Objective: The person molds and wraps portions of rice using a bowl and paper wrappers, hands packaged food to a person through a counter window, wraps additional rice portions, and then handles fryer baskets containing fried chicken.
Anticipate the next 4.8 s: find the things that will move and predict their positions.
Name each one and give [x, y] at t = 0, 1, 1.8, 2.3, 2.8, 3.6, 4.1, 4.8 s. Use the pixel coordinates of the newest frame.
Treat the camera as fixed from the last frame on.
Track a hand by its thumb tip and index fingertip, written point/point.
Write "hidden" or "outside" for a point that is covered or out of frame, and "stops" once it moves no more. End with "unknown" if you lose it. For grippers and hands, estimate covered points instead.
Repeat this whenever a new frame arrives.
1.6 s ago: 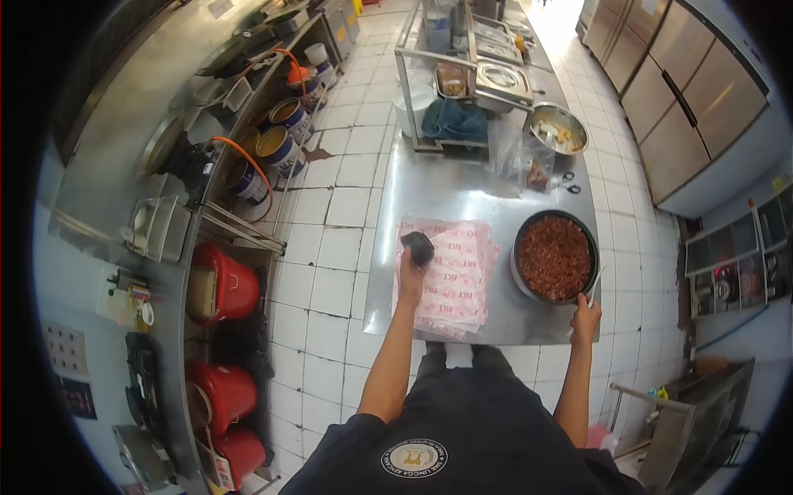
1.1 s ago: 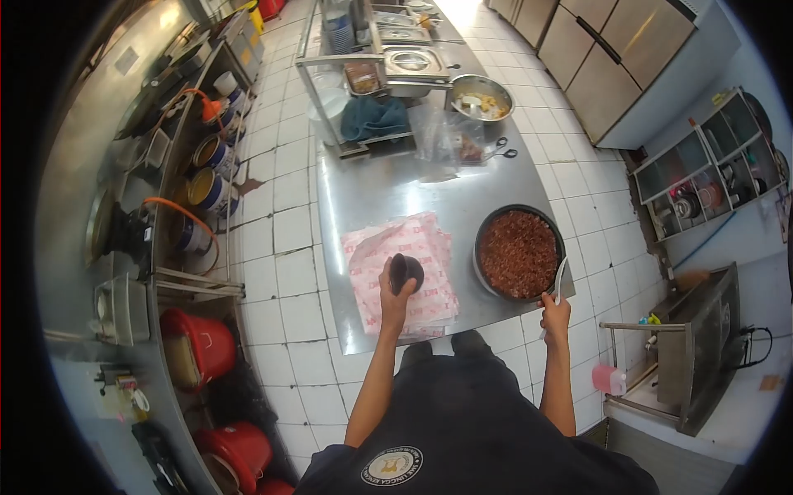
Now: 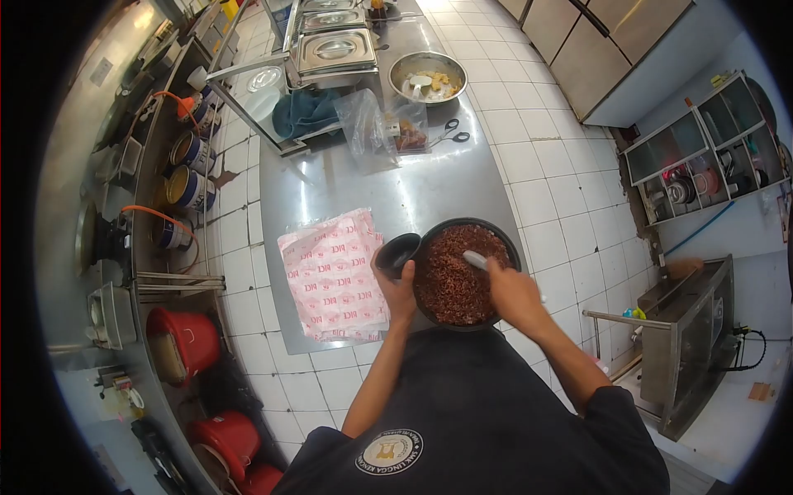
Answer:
small black bowl: [398, 254] [435, 276] [445, 290] [450, 281] [435, 277] [438, 287] [445, 281] [439, 280]
white rice paddle: [478, 261] [501, 260] [490, 276] [483, 264] [489, 311] [494, 280] [486, 289] [506, 254]
left hand: [412, 261]/[384, 246] [430, 295]/[436, 245] [435, 310]/[445, 261] [444, 297]/[448, 248] [440, 295]/[436, 244] [441, 309]/[436, 257] [445, 303]/[439, 251] [442, 301]/[434, 249]
right hand: [498, 283]/[498, 267] [513, 287]/[518, 274] [499, 291]/[502, 286] [492, 290]/[488, 266] [520, 309]/[514, 305] [521, 281]/[516, 279] [510, 291]/[510, 293] [515, 262]/[531, 258]

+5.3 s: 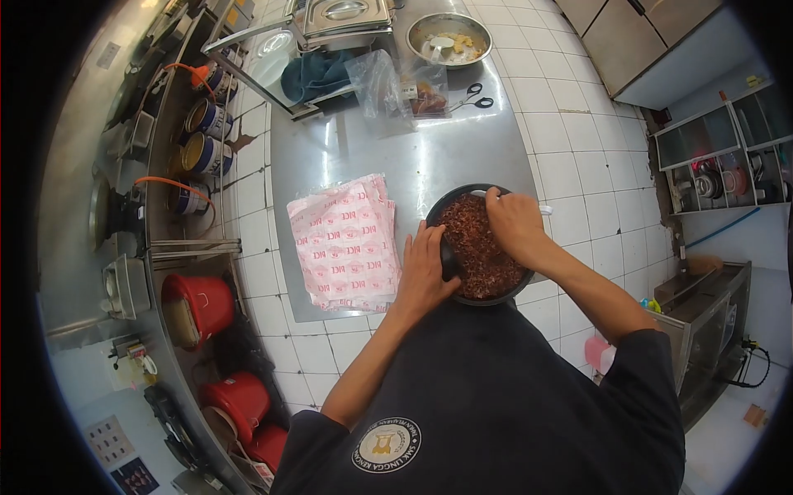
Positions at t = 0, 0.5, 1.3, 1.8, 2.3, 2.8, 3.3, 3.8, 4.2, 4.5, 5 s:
small black bowl: [447, 259] [436, 264] [446, 270] [436, 283] [440, 284] [434, 274] [440, 265] [430, 256] [436, 266] [440, 268] [452, 257]
white rice paddle: [484, 194] [481, 230] [483, 208] [504, 230] [492, 230] [472, 246] [454, 256] [459, 248] [456, 266] [477, 247] [463, 253]
black pot of red rice: [481, 244] [477, 250] [474, 248] [463, 260] stops
molded portion of red rice: hidden hidden hidden hidden hidden hidden hidden [437, 251] [440, 260] [444, 266] hidden
left hand: [456, 277]/[442, 226] [446, 288]/[431, 235] [455, 287]/[434, 239] [443, 302]/[425, 254] [448, 300]/[428, 254] [437, 295]/[425, 247] [443, 282]/[432, 237] [447, 284]/[418, 231] [446, 290]/[422, 238] [448, 296]/[429, 241] [464, 281]/[447, 228]
right hand: [502, 207]/[499, 198] [492, 256]/[487, 235] [486, 230]/[488, 217] [518, 263]/[518, 255] [503, 257]/[506, 255] [489, 271]/[492, 258] [465, 289]/[467, 267] [481, 280]/[480, 252] [470, 304]/[473, 274] [492, 267]/[490, 245] [478, 278]/[474, 269]

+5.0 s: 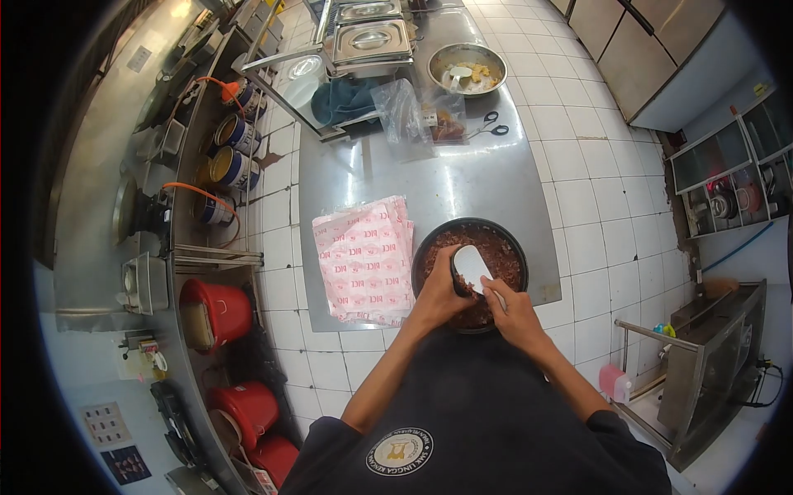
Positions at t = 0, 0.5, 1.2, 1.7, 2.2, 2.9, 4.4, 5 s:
small black bowl: [463, 272] [452, 268] [457, 264] [456, 267] [455, 270] [447, 274] [459, 259] [458, 265]
white rice paddle: [473, 269] [462, 274] [483, 246] [466, 271] [465, 268] [458, 272] [465, 271] [465, 271]
molded portion of red rice: hidden hidden [461, 262] hidden hidden hidden [351, 265] [351, 265]
left hand: [474, 296]/[459, 245] [462, 284]/[436, 240] [467, 281]/[446, 236] [470, 285]/[443, 238] [469, 288]/[443, 244] [467, 294]/[434, 249] [330, 313]/[332, 301] [320, 300]/[320, 291]
right hand: [486, 292]/[484, 285] [478, 296]/[475, 288] [504, 264]/[493, 265] [484, 289]/[479, 282] [482, 285]/[478, 279] [477, 288]/[473, 281] [423, 261]/[446, 240] [364, 302]/[369, 302]

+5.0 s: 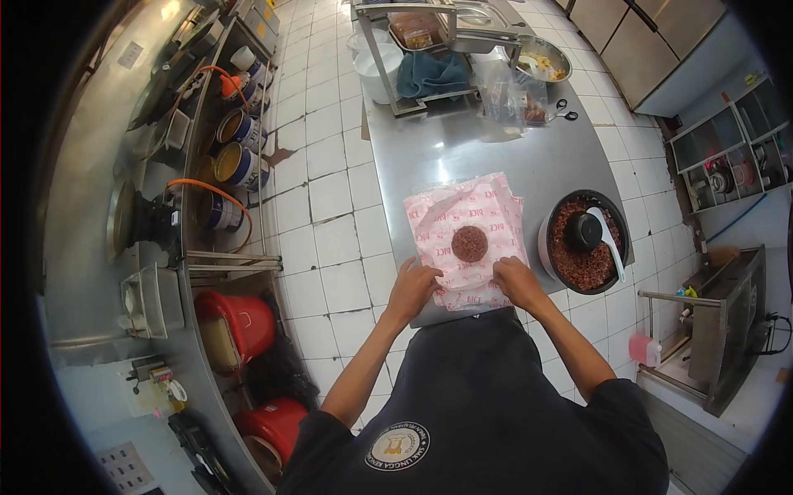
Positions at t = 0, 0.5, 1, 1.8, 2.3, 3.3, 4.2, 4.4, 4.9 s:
pink printed paper wrapper: [468, 241] [468, 241] [460, 252] [458, 243] [456, 238] [460, 246] [464, 256] stops
molded portion of red rice: [470, 244] [468, 245] [460, 257] [458, 248] [458, 248] [458, 248] [464, 268] [468, 268] hidden
left hand: [438, 287]/[438, 276] [440, 273]/[438, 267] [423, 286]/[421, 283] [459, 273]/[464, 262] [456, 265]/[462, 252] [423, 237]/[427, 224] [446, 271]/[459, 258] [455, 281]/[465, 263] [451, 282]/[451, 272]
right hand: [493, 280]/[499, 279] [493, 284]/[495, 267] [492, 290]/[491, 282] [499, 245]/[509, 248] [491, 230]/[488, 221] [503, 247]/[499, 240] [495, 279]/[484, 262] [488, 301]/[482, 284] [487, 269]/[487, 263]

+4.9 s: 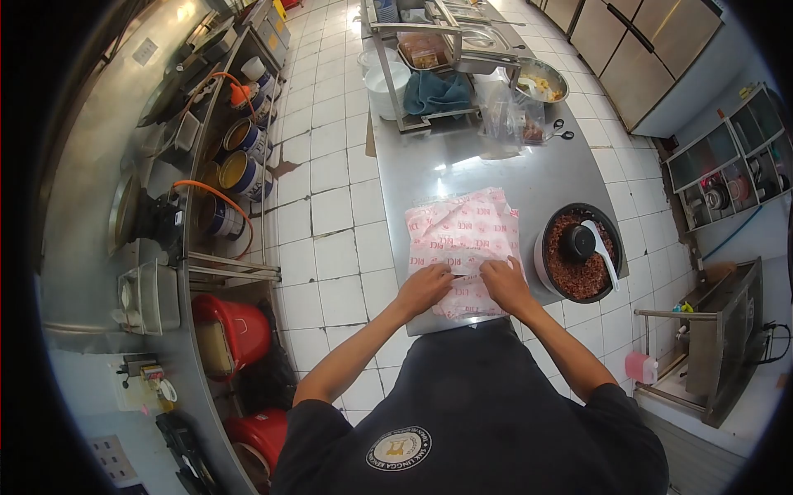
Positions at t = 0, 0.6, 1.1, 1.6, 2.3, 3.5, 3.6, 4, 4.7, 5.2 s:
small black bowl: [577, 243] [577, 243] [577, 243] [577, 243] [577, 243] [479, 262] [476, 261] [467, 259] [468, 254] [463, 262]
molded portion of red rice: hidden hidden hidden hidden hidden [451, 263] [450, 264] [449, 265] [456, 270] [454, 280]
left hand: [449, 290]/[450, 280] [435, 261]/[429, 258] [443, 281]/[445, 269] [434, 281]/[438, 269] [446, 277]/[439, 253] [422, 264]/[408, 258] [420, 265]/[409, 262] [427, 260]/[425, 262] [433, 253]/[444, 242] [422, 255]/[442, 244]
right hand: [485, 278]/[484, 272] [491, 256]/[499, 257] [488, 268]/[489, 260] [481, 283]/[482, 264] [487, 266]/[487, 256] [472, 261]/[491, 243] [468, 256]/[488, 241] [459, 253]/[482, 242] [463, 241]/[478, 235] [452, 261]/[468, 243]

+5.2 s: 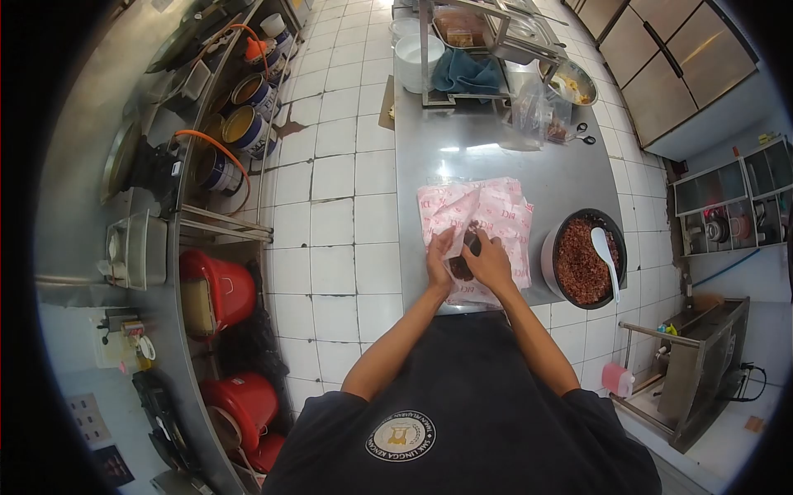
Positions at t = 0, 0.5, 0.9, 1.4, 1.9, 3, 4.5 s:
small black bowl: [471, 249] [466, 258] [470, 255] [470, 246] [466, 245] [598, 233] [598, 233]
molded portion of red rice: [460, 266] hidden hidden hidden [460, 261] [469, 242] hidden
left hand: [432, 236]/[452, 228] [427, 247]/[443, 236] [432, 246]/[447, 235] [451, 252]/[439, 243] [438, 272]/[439, 277] [426, 253]/[419, 249] [454, 271]/[457, 261]
right hand: [463, 247]/[479, 230] [458, 255]/[472, 233] [453, 260]/[470, 235] [451, 261]/[466, 233] [458, 254]/[477, 227] [506, 261]/[509, 269] [497, 278]/[493, 265]

